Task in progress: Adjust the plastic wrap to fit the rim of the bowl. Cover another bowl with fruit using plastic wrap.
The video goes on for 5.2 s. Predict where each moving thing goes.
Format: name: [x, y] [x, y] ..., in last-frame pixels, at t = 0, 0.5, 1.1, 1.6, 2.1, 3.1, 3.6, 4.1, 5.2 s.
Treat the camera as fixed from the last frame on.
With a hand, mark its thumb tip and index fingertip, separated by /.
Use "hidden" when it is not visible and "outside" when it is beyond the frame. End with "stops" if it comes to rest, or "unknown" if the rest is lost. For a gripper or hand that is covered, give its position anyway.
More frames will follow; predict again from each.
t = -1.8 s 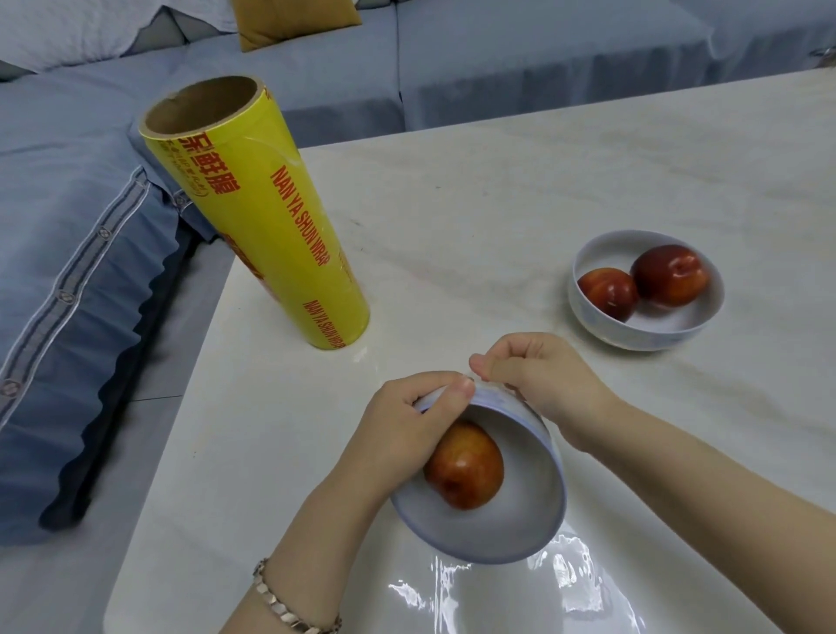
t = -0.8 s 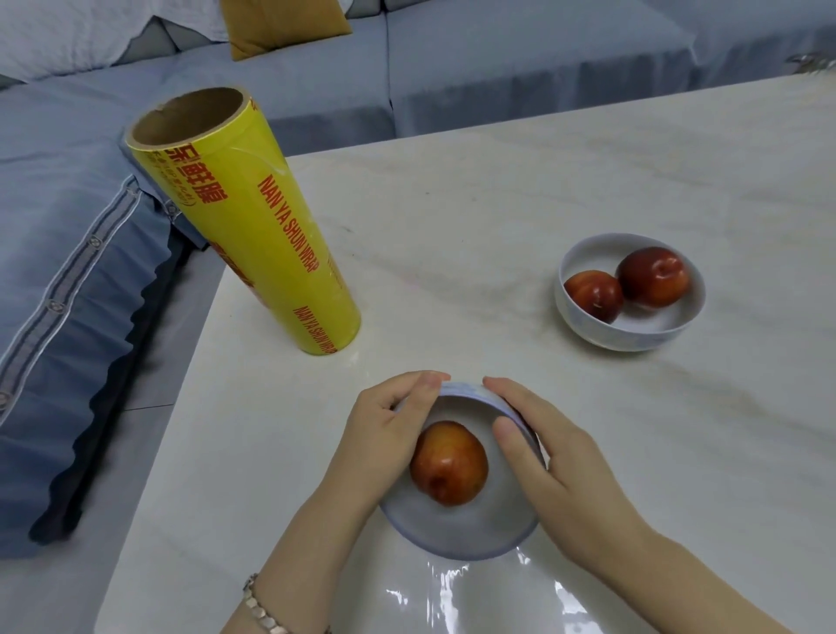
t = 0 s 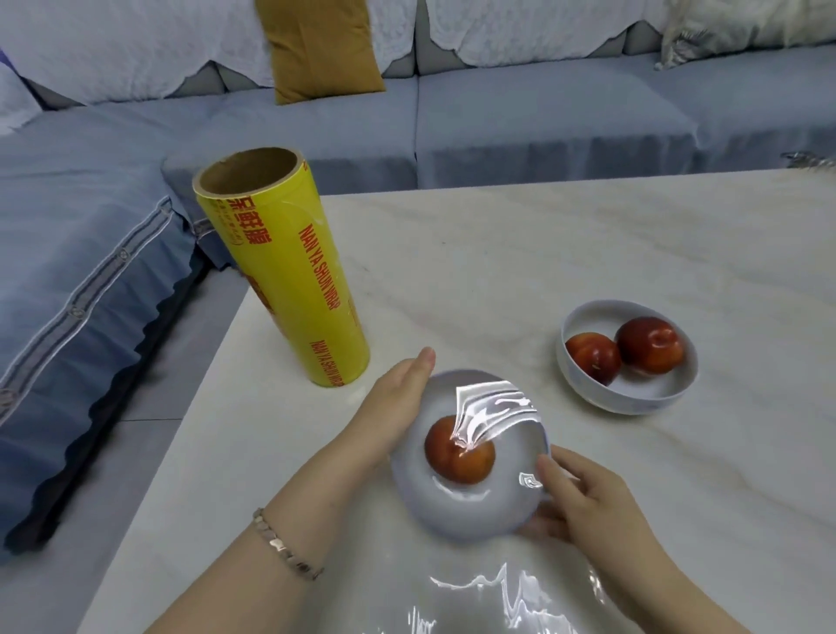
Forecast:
yellow roll of plastic wrap: [287, 271] [287, 271] [287, 271] [287, 271] [290, 270] [401, 478] [386, 494] [370, 503] [370, 492]
bowl with one nectarine: [470, 454] [478, 309] [495, 317] stops
bowl with two nectarines: [627, 357] [627, 357] [631, 358] [578, 452] [502, 481] stops
left hand: [425, 340]/[443, 354] [399, 414]/[417, 417] [433, 439]/[448, 439] [389, 417]/[366, 385] [359, 305]/[262, 278] [448, 469]/[402, 361] [448, 490]/[387, 368] [441, 502]/[374, 371] [441, 444]/[371, 339]
right hand: [528, 457]/[504, 454] [514, 326]/[502, 341] [662, 381]/[670, 377] [624, 471]/[601, 443] [559, 459]/[560, 437] [431, 441]/[459, 334] [466, 388]/[471, 391] [474, 393]/[476, 409] [407, 467]/[426, 427]

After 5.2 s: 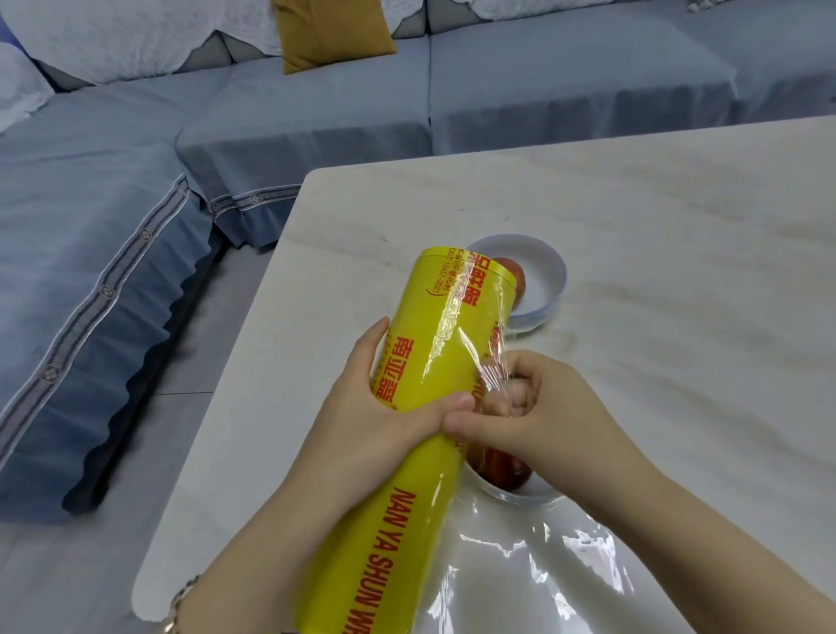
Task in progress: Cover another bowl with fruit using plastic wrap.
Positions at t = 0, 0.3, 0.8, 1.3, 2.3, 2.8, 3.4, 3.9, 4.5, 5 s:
yellow roll of plastic wrap: [408, 444] [449, 395] [420, 393] [409, 365] [384, 335] [411, 330] [528, 332] [609, 364] [522, 382] [533, 391]
sheet of clear plastic wrap: [494, 370] [539, 303] [501, 355] [484, 367] [453, 384] [478, 402] [609, 356] [680, 386] [588, 431] [561, 447]
left hand: [472, 402]/[396, 304] [481, 405]/[425, 281] [464, 372]/[395, 271] [449, 340]/[379, 256] [419, 299]/[344, 244] [465, 305]/[368, 213] [526, 294]/[493, 242] [651, 340]/[569, 254] [587, 371]/[513, 236] [587, 389]/[530, 260]
right hand: [438, 426]/[454, 388] [479, 322]/[510, 325] [478, 378]/[492, 378] [450, 450]/[468, 427] [462, 425]/[477, 459] [470, 364]/[462, 384] [606, 353]/[637, 374] [693, 337]/[661, 377] [659, 389]/[665, 440] [618, 434]/[615, 483]

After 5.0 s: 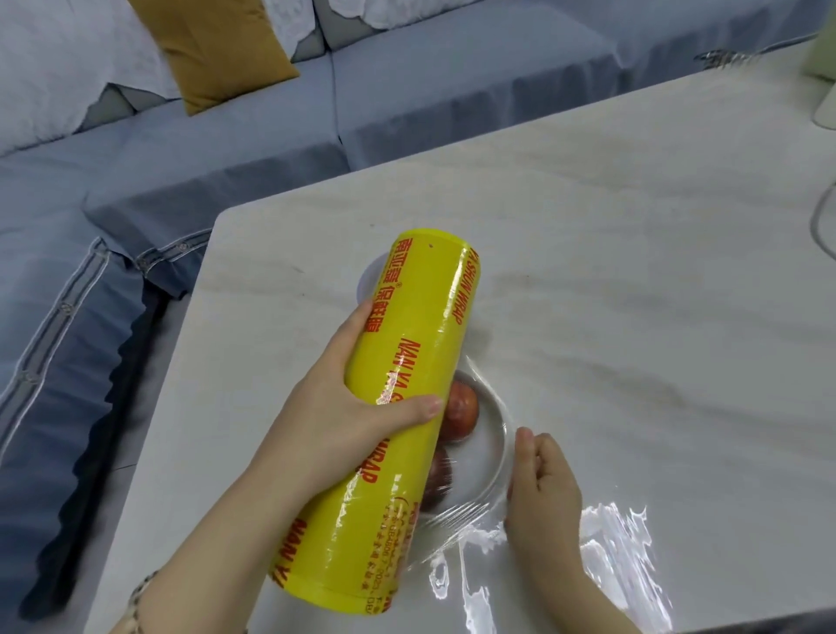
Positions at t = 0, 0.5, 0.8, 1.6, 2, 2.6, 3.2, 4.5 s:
yellow roll of plastic wrap: [388, 418] [388, 421] [386, 422] [381, 422] [379, 419] [314, 450] [314, 468] [323, 501]
sheet of clear plastic wrap: [473, 451] [469, 442] [466, 442] [468, 432] [467, 433] [439, 432] [435, 444] [443, 452]
left hand: [446, 402]/[374, 284] [451, 402]/[379, 284] [460, 400]/[380, 287] [441, 386]/[364, 288] [406, 348]/[366, 291] [371, 402]/[294, 318] [327, 424]/[289, 394] [348, 415]/[272, 360]
right hand: [524, 426]/[527, 476] [480, 346]/[468, 369] [450, 342]/[451, 349] [483, 392]/[470, 384] [486, 395]/[458, 382] [491, 386]/[463, 378] [489, 380]/[464, 373] [343, 384]/[360, 368]

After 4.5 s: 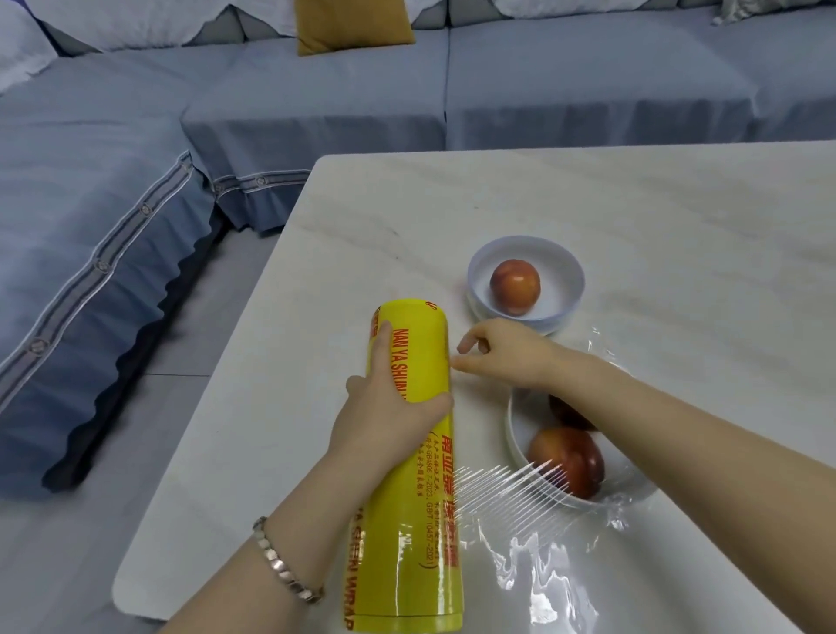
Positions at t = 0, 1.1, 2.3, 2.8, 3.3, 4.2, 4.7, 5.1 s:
sheet of clear plastic wrap: [529, 451] [530, 447] [533, 452] [549, 433] [547, 446] [565, 435] [567, 439] [570, 442]
left hand: [450, 387]/[383, 312] [455, 388]/[462, 318] [436, 369]/[407, 305] [432, 370]/[383, 308] [422, 367]/[381, 310] [423, 370]/[380, 311] [420, 369]/[378, 312] [457, 424]/[374, 335]
right hand: [443, 356]/[455, 345] [475, 352]/[452, 353] [437, 408]/[461, 400] [457, 396]/[489, 387] [479, 418]/[451, 434] [456, 446]/[486, 450] [465, 457]/[442, 475] [494, 485]/[446, 512]

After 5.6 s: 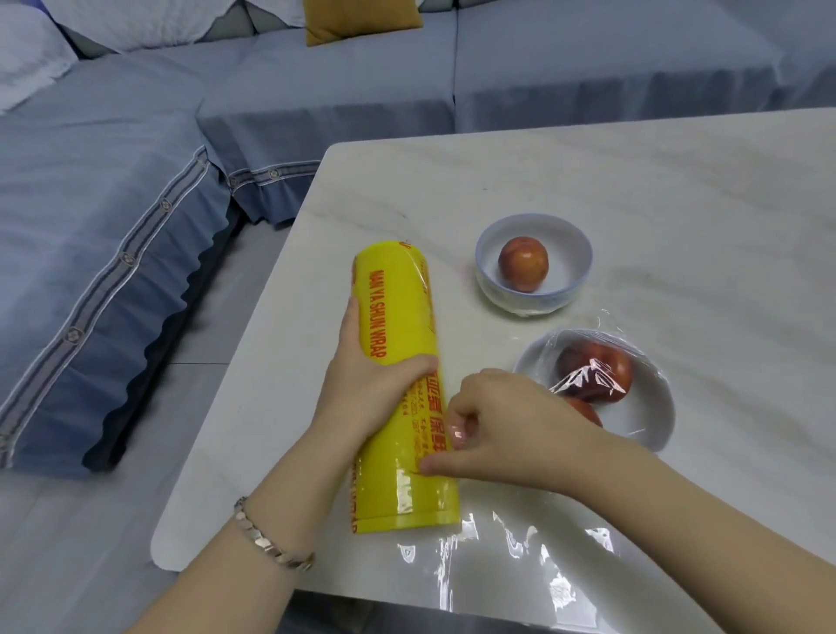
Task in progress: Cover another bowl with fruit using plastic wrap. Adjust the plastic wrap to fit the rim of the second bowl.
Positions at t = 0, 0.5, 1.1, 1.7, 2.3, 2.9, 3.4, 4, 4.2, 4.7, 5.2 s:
yellow roll of plastic wrap: [398, 386] [398, 365] [391, 366] [380, 369] [386, 364] [332, 208] [355, 205] stops
bowl with two nectarines: [596, 395] [596, 395] [596, 395] [596, 395] [596, 395] [596, 395] [596, 395] [556, 399] [547, 409] stops
left hand: [438, 356]/[364, 285] [439, 342]/[364, 281] [418, 336]/[355, 284] [407, 333]/[355, 319] [395, 312]/[381, 274] [398, 224]/[291, 180] [412, 249]/[308, 194] [499, 364]/[484, 364] [486, 357]/[479, 361] [487, 310]/[485, 312] [516, 350]/[517, 328]
right hand: [411, 464]/[459, 447] [446, 389]/[478, 403] [485, 444]/[464, 474] [515, 429]/[460, 434] [374, 273]/[414, 254] [532, 318]/[511, 314] [614, 312]/[599, 297] [607, 392]/[602, 433] [604, 418]/[599, 438] [516, 356]/[512, 349] [543, 321]/[531, 329]

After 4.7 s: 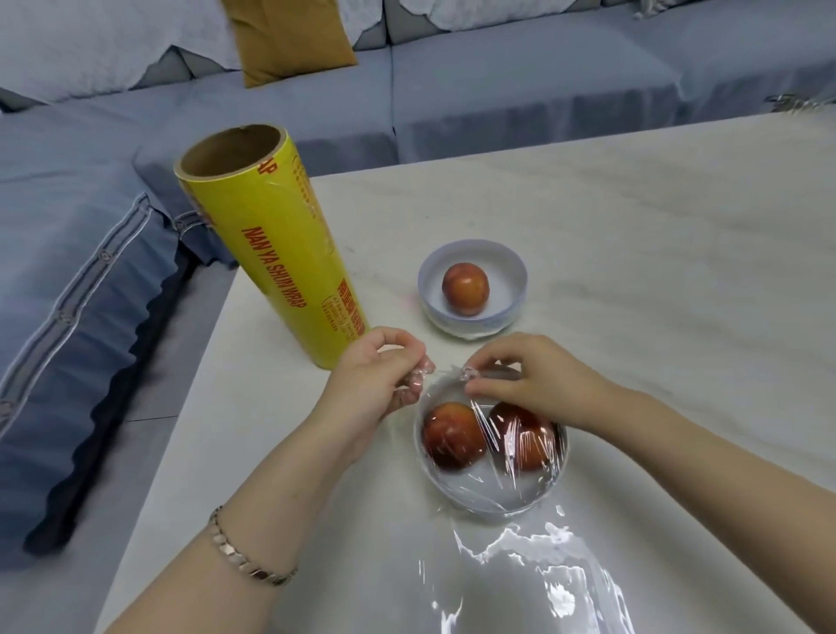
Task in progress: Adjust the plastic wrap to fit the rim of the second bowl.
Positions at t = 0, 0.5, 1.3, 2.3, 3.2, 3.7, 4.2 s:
left hand: [426, 343]/[422, 346] [455, 380]/[453, 359] [403, 348]/[401, 362] [396, 348]/[402, 362] [393, 345]/[404, 362] [383, 345]/[399, 357] [422, 405]/[405, 424]
right hand: [459, 384]/[455, 378] [479, 348]/[468, 357] [466, 334]/[489, 348] [494, 322]/[506, 349] [482, 330]/[498, 355] [487, 317]/[505, 344] [482, 359]/[532, 381]

